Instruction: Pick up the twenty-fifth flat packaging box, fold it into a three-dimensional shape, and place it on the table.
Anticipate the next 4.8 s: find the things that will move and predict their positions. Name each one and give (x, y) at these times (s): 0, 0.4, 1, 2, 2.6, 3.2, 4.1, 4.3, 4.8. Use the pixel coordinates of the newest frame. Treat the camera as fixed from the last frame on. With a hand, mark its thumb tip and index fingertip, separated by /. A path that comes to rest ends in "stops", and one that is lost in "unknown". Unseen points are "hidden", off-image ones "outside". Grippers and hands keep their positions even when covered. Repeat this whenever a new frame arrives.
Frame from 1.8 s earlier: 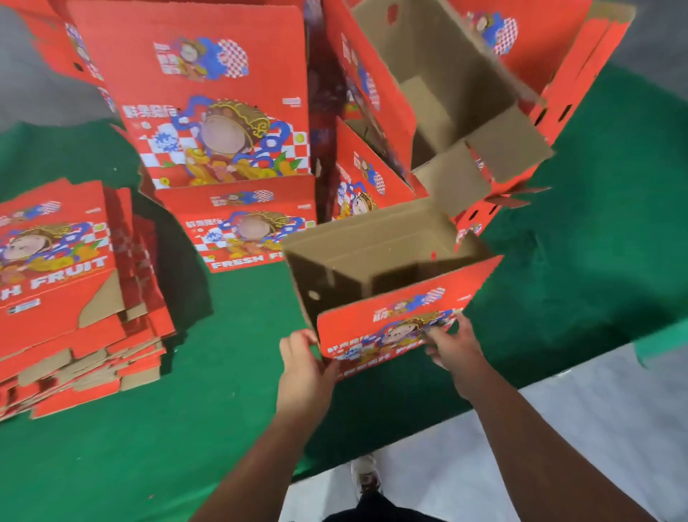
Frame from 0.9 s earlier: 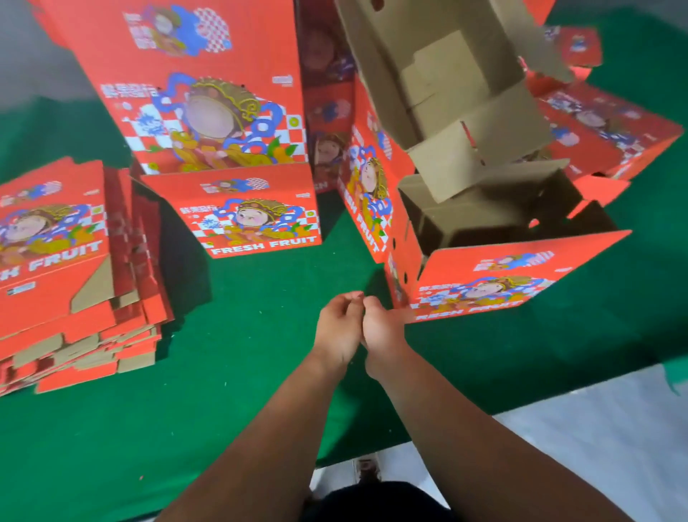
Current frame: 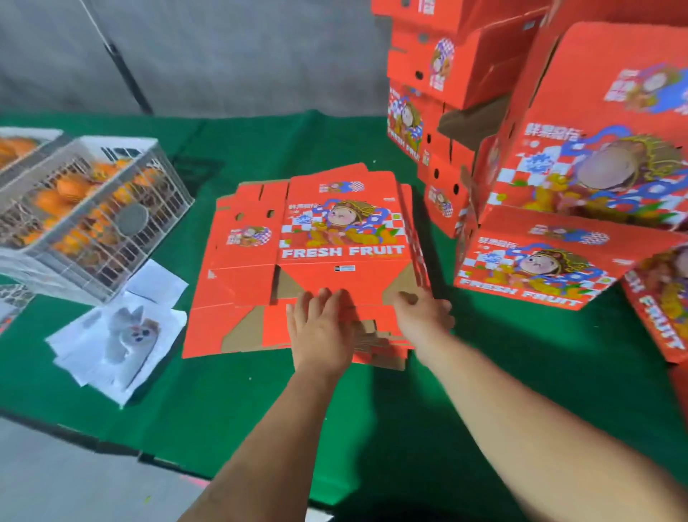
red fruit packaging box: (317, 242) (344, 228) (382, 262) (491, 338) (614, 367) outside (687, 401) outside outside
left hand: (350, 322)/(339, 292) (334, 297)/(326, 259) (403, 306)/(402, 300) (493, 473)/(518, 394) (619, 450)/(579, 387) (575, 318)/(561, 283) (585, 391)/(501, 313) (583, 373)/(499, 309) (551, 329)/(497, 305)
right hand: (396, 293)/(413, 292) (458, 277)/(454, 268) (430, 311)/(464, 289) (608, 370)/(596, 341) outside outside outside outside outside

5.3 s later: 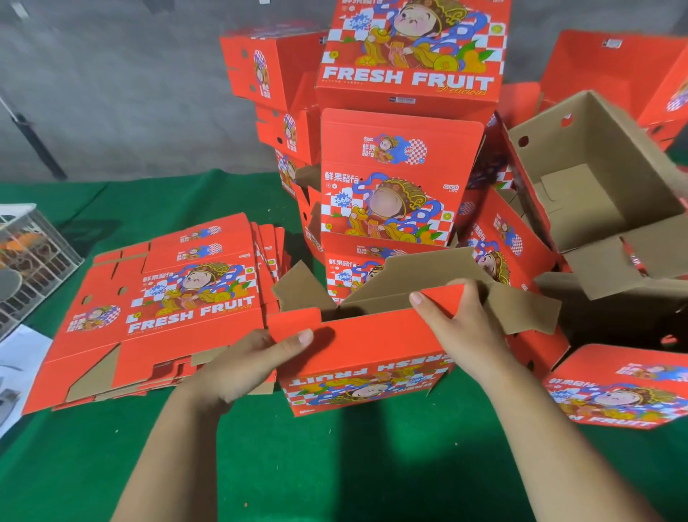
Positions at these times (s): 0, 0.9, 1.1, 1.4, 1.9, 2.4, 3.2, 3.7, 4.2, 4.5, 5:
red fruit packaging box: (371, 339) (331, 305) (318, 313) (318, 320) (330, 315) (337, 322) (344, 337) (345, 301) (399, 278) (434, 263) (461, 264)
left hand: (318, 324)/(325, 340) (276, 305)/(240, 259) (279, 311)/(278, 266) (318, 313)/(324, 295) (336, 290)/(322, 251) (345, 305)/(319, 264) (314, 316)/(318, 310) (316, 329)/(305, 299) (367, 334)/(350, 306) (407, 328)/(404, 317) (373, 320)/(380, 312)
right hand: (418, 291)/(445, 290) (405, 303)/(426, 279) (388, 317)/(377, 278) (363, 315)/(385, 271) (399, 305)/(409, 272) (388, 315)/(420, 277) (440, 342)/(443, 324) (426, 377)/(434, 359) (462, 335)/(483, 318) (421, 324)/(466, 297) (409, 319)/(434, 333)

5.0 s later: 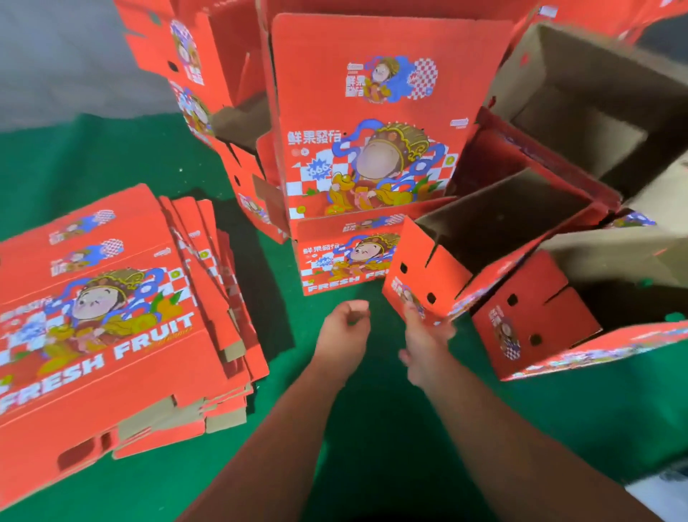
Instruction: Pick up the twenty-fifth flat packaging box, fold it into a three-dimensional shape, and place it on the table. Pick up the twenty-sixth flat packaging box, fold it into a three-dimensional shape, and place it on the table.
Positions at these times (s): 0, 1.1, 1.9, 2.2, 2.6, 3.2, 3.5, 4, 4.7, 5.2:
red fruit packaging box: (484, 253) (575, 279) stops
red fruit packaging box: (91, 328) (197, 315) (319, 298) (327, 284) (354, 256) (371, 341) (345, 308) (336, 321) (323, 251) (262, 231)
left hand: (360, 320)/(366, 308) (292, 434)/(273, 402) (143, 355)/(169, 323) (164, 335)/(180, 298) (44, 309)/(188, 267) (256, 514)/(266, 452) (271, 519)/(245, 481) (288, 459)/(242, 432) (152, 454)/(181, 460) outside/(150, 423)
right hand: (400, 307)/(426, 315) (268, 336)/(262, 325) (391, 314)/(398, 295) (431, 279)/(397, 281) (499, 220)/(444, 254) (527, 350)/(487, 406) (476, 448)/(484, 395) (424, 416)/(460, 349) outside/(280, 288) outside/(58, 276)

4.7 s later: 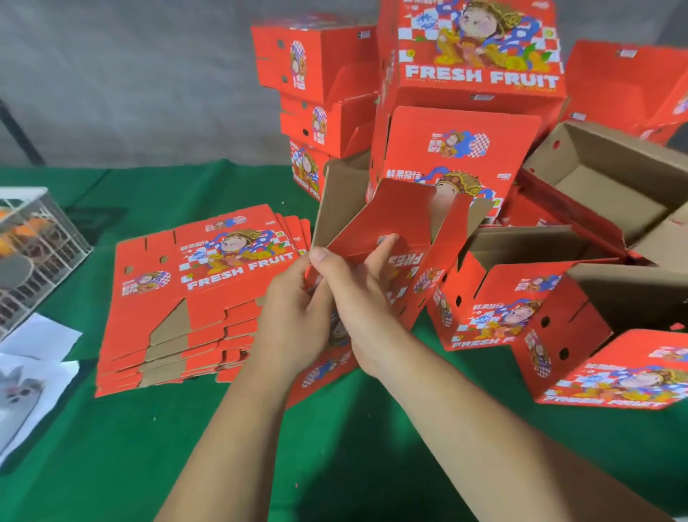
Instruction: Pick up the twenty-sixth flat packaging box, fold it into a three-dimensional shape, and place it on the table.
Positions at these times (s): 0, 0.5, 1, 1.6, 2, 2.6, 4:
red fruit packaging box: (387, 264) (329, 239) (344, 219) (458, 294) (458, 299) (491, 313) (476, 340)
left hand: (329, 275)/(352, 265) (343, 293)/(345, 245) (361, 263)/(357, 218) (337, 221)/(314, 217) (371, 255)/(362, 253) (395, 276)/(376, 326) (408, 293)/(396, 290)
right hand: (311, 258)/(387, 229) (277, 236)/(320, 188) (354, 222)/(340, 228) (556, 268)/(552, 269) (536, 278)/(529, 283) (531, 271)/(516, 280) (481, 310)/(482, 298)

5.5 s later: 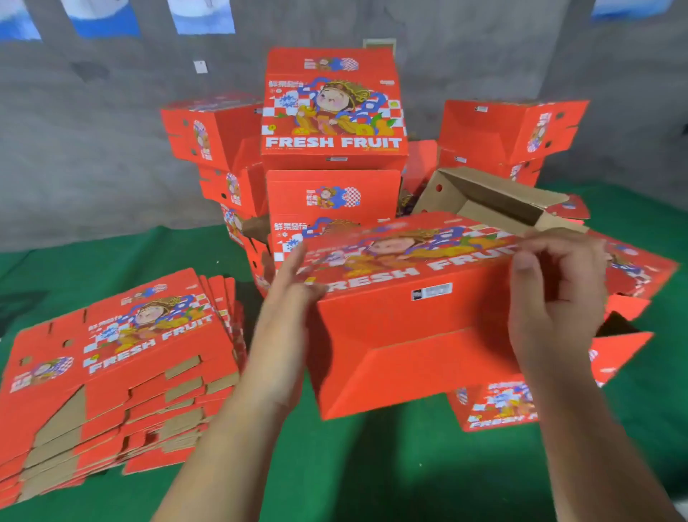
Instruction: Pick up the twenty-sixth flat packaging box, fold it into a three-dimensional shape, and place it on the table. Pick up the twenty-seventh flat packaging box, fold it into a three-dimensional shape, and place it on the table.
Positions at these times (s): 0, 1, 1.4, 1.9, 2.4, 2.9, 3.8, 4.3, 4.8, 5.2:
red fruit packaging box: (419, 307) (516, 260) (560, 216) (513, 247) stops
red fruit packaging box: (113, 355) (113, 355) (113, 355) (113, 355) (115, 359) (160, 362) (212, 320) (249, 328) (308, 347) (317, 367)
left hand: (333, 277)/(323, 236) (444, 317)/(457, 274) (395, 311)/(405, 301) (284, 313)/(292, 306) (230, 371)/(208, 345) (237, 375)/(236, 358) (146, 373)/(190, 377) (273, 389)/(281, 392) (236, 349)/(206, 335) (243, 355)/(215, 324)
right hand: (526, 253)/(523, 250) (451, 300)/(549, 261) (483, 277)/(550, 259) (295, 323)/(293, 292) (242, 358)/(256, 335) (258, 345)/(261, 342) (278, 319)/(307, 308) (298, 352)/(313, 321) (364, 327)/(363, 288) (345, 336)/(336, 309)

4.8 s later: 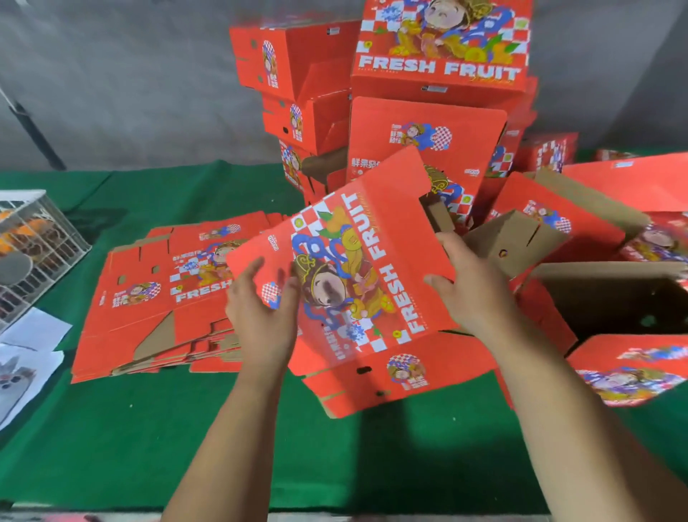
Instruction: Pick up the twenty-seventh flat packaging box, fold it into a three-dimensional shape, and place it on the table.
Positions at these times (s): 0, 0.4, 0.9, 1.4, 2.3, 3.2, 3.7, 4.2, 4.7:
red fruit packaging box: (360, 291) (372, 312) (350, 339) (349, 343) (353, 338) (356, 340) (353, 334) (353, 333) (356, 351)
left hand: (297, 279)/(269, 262) (306, 284)/(280, 252) (272, 336)/(259, 314) (265, 351)/(272, 341) (279, 319)/(258, 306) (273, 331)/(276, 304) (307, 290)/(300, 248) (313, 282)/(295, 249) (325, 314)/(288, 291)
right hand: (425, 276)/(431, 236) (408, 281)/(403, 253) (384, 301)/(393, 270) (396, 325)/(406, 315) (420, 312)/(451, 349) (351, 336)/(365, 280) (401, 328)/(418, 270) (403, 325)/(401, 302) (374, 334)/(403, 286)

